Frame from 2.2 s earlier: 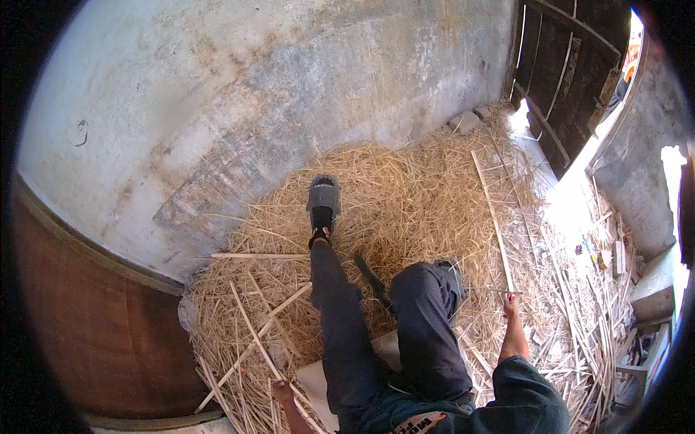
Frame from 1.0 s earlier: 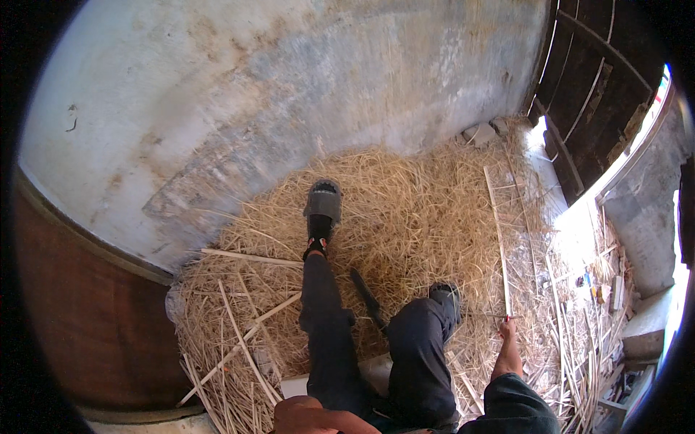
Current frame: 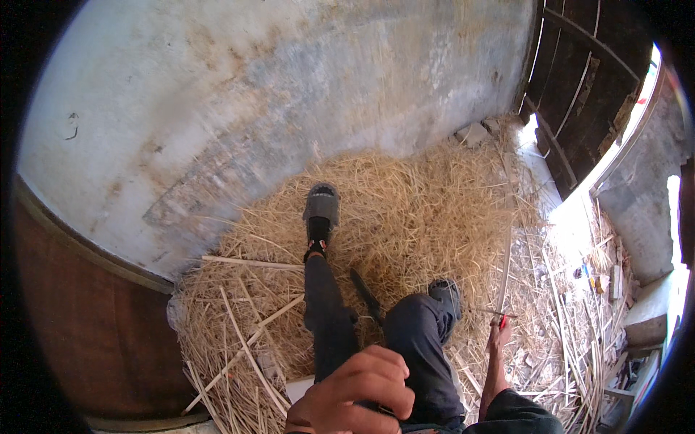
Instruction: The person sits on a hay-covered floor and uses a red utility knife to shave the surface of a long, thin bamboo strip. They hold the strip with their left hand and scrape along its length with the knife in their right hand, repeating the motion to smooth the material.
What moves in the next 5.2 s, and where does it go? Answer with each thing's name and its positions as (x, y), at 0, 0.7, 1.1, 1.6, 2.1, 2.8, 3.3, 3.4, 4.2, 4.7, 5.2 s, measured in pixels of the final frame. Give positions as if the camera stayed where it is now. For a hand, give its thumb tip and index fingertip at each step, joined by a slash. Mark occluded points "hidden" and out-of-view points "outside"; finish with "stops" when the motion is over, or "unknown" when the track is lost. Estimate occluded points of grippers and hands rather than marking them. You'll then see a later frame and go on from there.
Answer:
long flat bamboo strip: (507, 247) (411, 178) (375, 202) (249, 222) (273, 258) (175, 302) (247, 271) (284, 281) (398, 307) (413, 317) (385, 311)
red utility knife: (503, 323) (482, 319) (501, 313) (515, 319) (493, 265) (489, 281) (473, 295) (471, 287) (461, 298) (460, 310) (435, 325)
left hand: outside/(394, 432) (421, 257)/(397, 228) (415, 232)/(418, 226) (207, 238)/(203, 230) (183, 305)/(184, 294) (134, 337)/(129, 323) (246, 321)/(250, 307) (279, 332)/(287, 318) (357, 370)/(370, 356) (366, 365)/(385, 363) (353, 357)/(356, 366)
right hand: (495, 320)/(497, 320) (478, 314)/(483, 312) (500, 307)/(510, 296) (510, 325)/(520, 310) (489, 245)/(483, 235) (489, 263)/(479, 257) (468, 284)/(469, 285) (462, 284)/(468, 278) (448, 289)/(461, 287) (426, 302)/(460, 296) (421, 336)/(429, 314)

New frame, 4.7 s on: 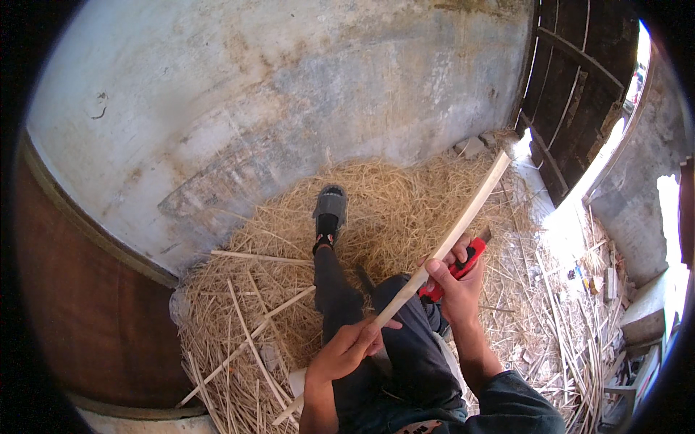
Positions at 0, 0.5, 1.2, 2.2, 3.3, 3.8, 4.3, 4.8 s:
long flat bamboo strip: (419, 278) (394, 276) (408, 280) (403, 296) (404, 287) (400, 301) (391, 313) (364, 321)
red utility knife: (458, 268) (438, 286) (429, 297) (456, 259) (419, 297) (440, 272) (458, 234) (483, 210)
left hand: (378, 326)/(395, 327) (368, 316)/(368, 331) (381, 325)/(372, 339) (373, 341)/(367, 351) (377, 332)/(378, 343) (373, 342)/(372, 355) (362, 352)/(359, 369) (338, 357)/(343, 376)
right hand: (430, 261)/(457, 258) (427, 297)/(432, 278) (413, 308)/(421, 285) (446, 262)/(451, 252) (411, 306)/(417, 290) (427, 278)/(436, 263) (451, 236)/(456, 226) (478, 210)/(484, 209)

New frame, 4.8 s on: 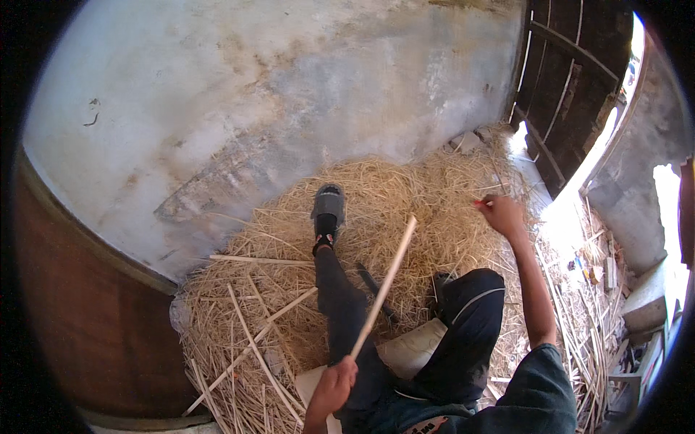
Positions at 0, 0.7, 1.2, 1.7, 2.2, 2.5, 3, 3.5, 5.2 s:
long flat bamboo strip: (370, 321) (432, 305) (372, 286) (394, 279) (402, 273) (387, 266) (393, 261) (391, 266) (390, 275)
red utility knife: (483, 204) (418, 248) (426, 221) (451, 211) (462, 206) (427, 246) (409, 271) (404, 276) (410, 262)
left hand: (346, 358)/(352, 377) (417, 324)/(415, 327) (351, 317)/(359, 343) (359, 321)/(385, 346) (388, 297)/(401, 307) (381, 284)/(391, 297) (388, 287)/(389, 291) (384, 296)/(387, 303) (383, 305)/(383, 308)
right hand: (478, 205)/(484, 204) (423, 255)/(423, 248) (417, 226)/(424, 221) (426, 210)/(419, 218) (435, 206)/(431, 204) (420, 260)/(421, 240) (408, 281)/(408, 257) (406, 284)/(409, 264) (412, 259)/(419, 241)

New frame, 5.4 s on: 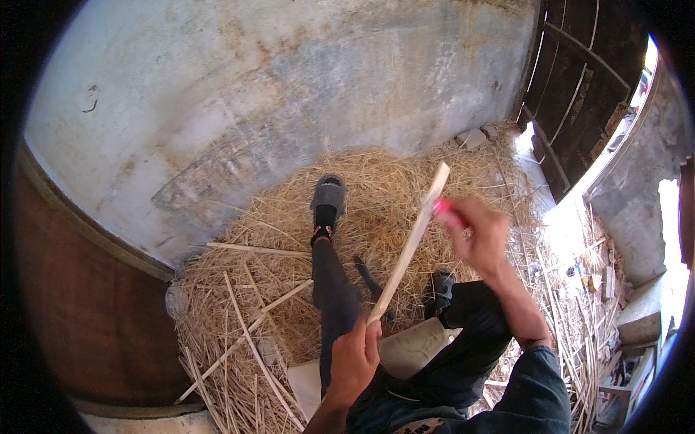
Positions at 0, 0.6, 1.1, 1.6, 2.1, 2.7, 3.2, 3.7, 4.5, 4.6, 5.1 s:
long flat bamboo strip: (387, 295) (370, 275) (383, 269) (384, 293) (367, 293) (375, 275) (383, 311) (378, 278) (383, 291) (386, 303) (374, 272)
red utility knife: (448, 213) (402, 270) (396, 280) (446, 214) (428, 238) (396, 272) (479, 184) (403, 275) (459, 199) (486, 180) (398, 283)
left hand: (375, 325)/(373, 325) (365, 303)/(369, 303) (376, 301)/(375, 294) (378, 316)/(377, 316) (364, 313)/(367, 311) (372, 300)/(370, 292) (374, 331)/(371, 329) (366, 301)/(367, 285) (373, 318)/(371, 308) (372, 329)/(370, 320) (370, 303)/(362, 291)
right hand: (443, 212)/(449, 200) (398, 281)/(401, 264) (395, 289)/(396, 271) (439, 217)/(442, 204) (423, 245)/(423, 233) (394, 284)/(396, 268) (472, 183)/(474, 177) (396, 286)/(399, 269) (452, 200)/(454, 191) (477, 181)/(478, 176) (393, 295)/(396, 276)

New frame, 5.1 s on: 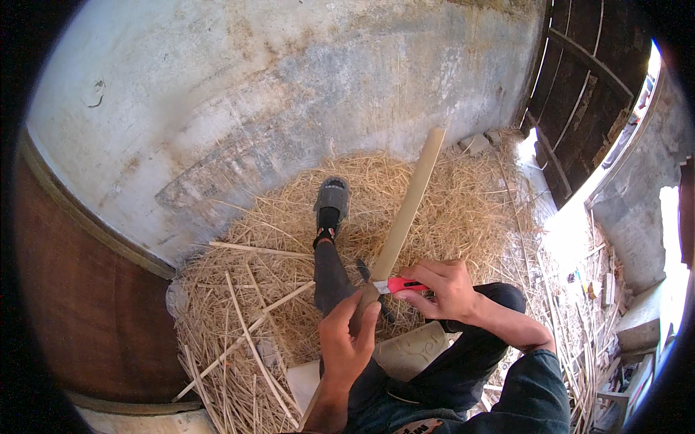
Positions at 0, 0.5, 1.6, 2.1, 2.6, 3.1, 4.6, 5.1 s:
long flat bamboo strip: (380, 275) (383, 275) (382, 278) (381, 282) (385, 309) (368, 296) (382, 275) (374, 302)
red utility knife: (403, 285) (407, 282) (396, 288) (400, 279) (494, 179) (455, 212) (403, 283) (435, 231)
left hand: (375, 305)/(367, 292) (376, 307)/(369, 294) (368, 306)/(373, 295) (367, 308)/(371, 298) (366, 339)/(377, 333) (349, 316)/(372, 325) (369, 303)/(374, 328) (362, 326)/(365, 349)
right hand: (398, 297)/(402, 278) (400, 293)/(406, 272) (395, 298)/(395, 279) (399, 288)/(402, 271) (486, 173)/(490, 171) (451, 219)/(452, 210) (401, 293)/(405, 274) (426, 241)/(431, 228)

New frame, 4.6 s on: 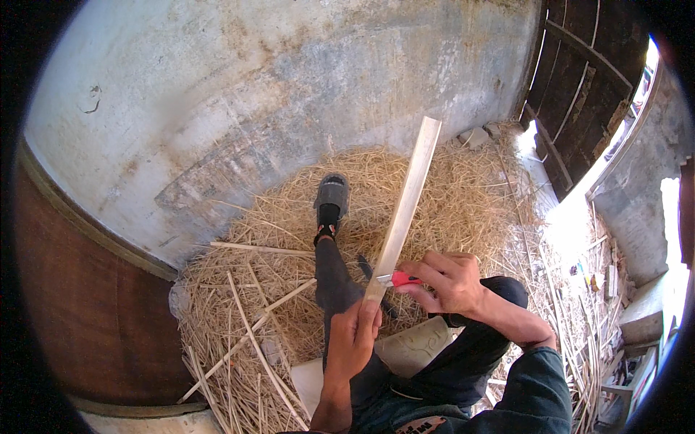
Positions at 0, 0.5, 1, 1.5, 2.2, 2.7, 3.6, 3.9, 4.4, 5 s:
long flat bamboo strip: (383, 271) (376, 299) (358, 313) (370, 274) (379, 286) (378, 321) (380, 269) (379, 270) (376, 300) (376, 274)
red utility knife: (404, 279) (436, 226) (473, 187) (395, 284) (419, 253) (489, 171) (396, 285) (395, 281) (465, 207) (394, 281)
left hand: (371, 300)/(376, 324) (364, 323)/(368, 345) (346, 335)/(351, 357) (358, 300)/(368, 321) (364, 314)/(369, 339) (356, 345)/(358, 368) (371, 300)/(378, 300) (370, 296)/(377, 311) (370, 323)/(370, 324) (378, 295)/(375, 299)
right hand: (402, 289)/(405, 269) (427, 236)/(432, 222) (468, 182)/(474, 180) (391, 297)/(393, 277) (410, 261)/(414, 248) (480, 165)/(484, 162) (393, 296)/(396, 275) (394, 292)/(395, 273) (455, 208)/(454, 198) (393, 291)/(396, 274)

